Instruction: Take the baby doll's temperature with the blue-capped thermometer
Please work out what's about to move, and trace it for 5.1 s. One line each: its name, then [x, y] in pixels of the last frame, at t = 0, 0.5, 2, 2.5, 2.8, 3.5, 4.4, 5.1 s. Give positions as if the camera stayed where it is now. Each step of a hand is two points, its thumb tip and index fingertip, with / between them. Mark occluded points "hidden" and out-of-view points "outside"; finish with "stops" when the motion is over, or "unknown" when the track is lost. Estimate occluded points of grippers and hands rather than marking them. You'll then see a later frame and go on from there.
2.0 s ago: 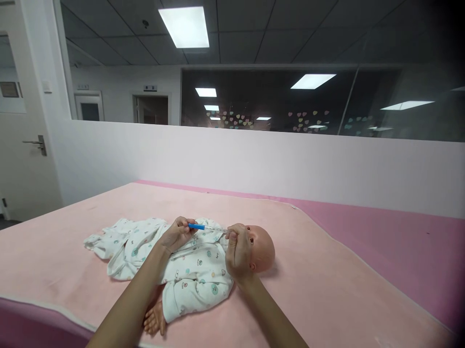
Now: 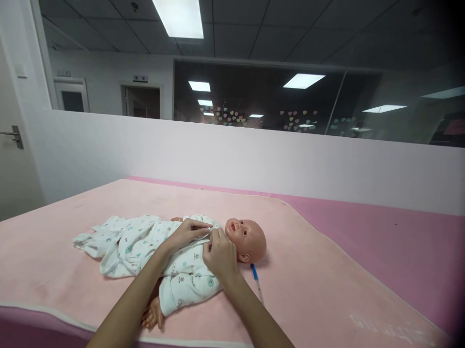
left hand: [211, 231]/[214, 227] [211, 232]/[217, 230] [210, 235]/[215, 225] [210, 236]/[214, 221] [210, 235]/[213, 222] [188, 248]/[192, 238] [191, 244]/[191, 242] [192, 242]/[192, 241]
right hand: [214, 243]/[211, 239] [215, 237]/[212, 234] [217, 234]/[211, 234] [211, 239]/[209, 235] [211, 238]/[210, 236] [203, 238]/[202, 233] [199, 239]/[201, 241] [197, 239]/[199, 240]

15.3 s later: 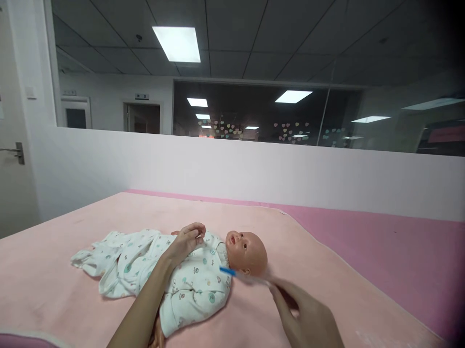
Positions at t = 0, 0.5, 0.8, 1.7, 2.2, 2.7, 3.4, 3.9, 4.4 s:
blue-capped thermometer: hidden [198, 222] [200, 224] [218, 228] [229, 209] [217, 215] [203, 223] [255, 309] hidden
left hand: [198, 231]/[203, 227] [180, 218]/[180, 218] [181, 218]/[180, 219] [190, 229]/[189, 231] [171, 217]/[174, 221] [177, 218]/[178, 222] [182, 221]/[185, 219] [215, 254]/[216, 249] [212, 254]/[213, 251]

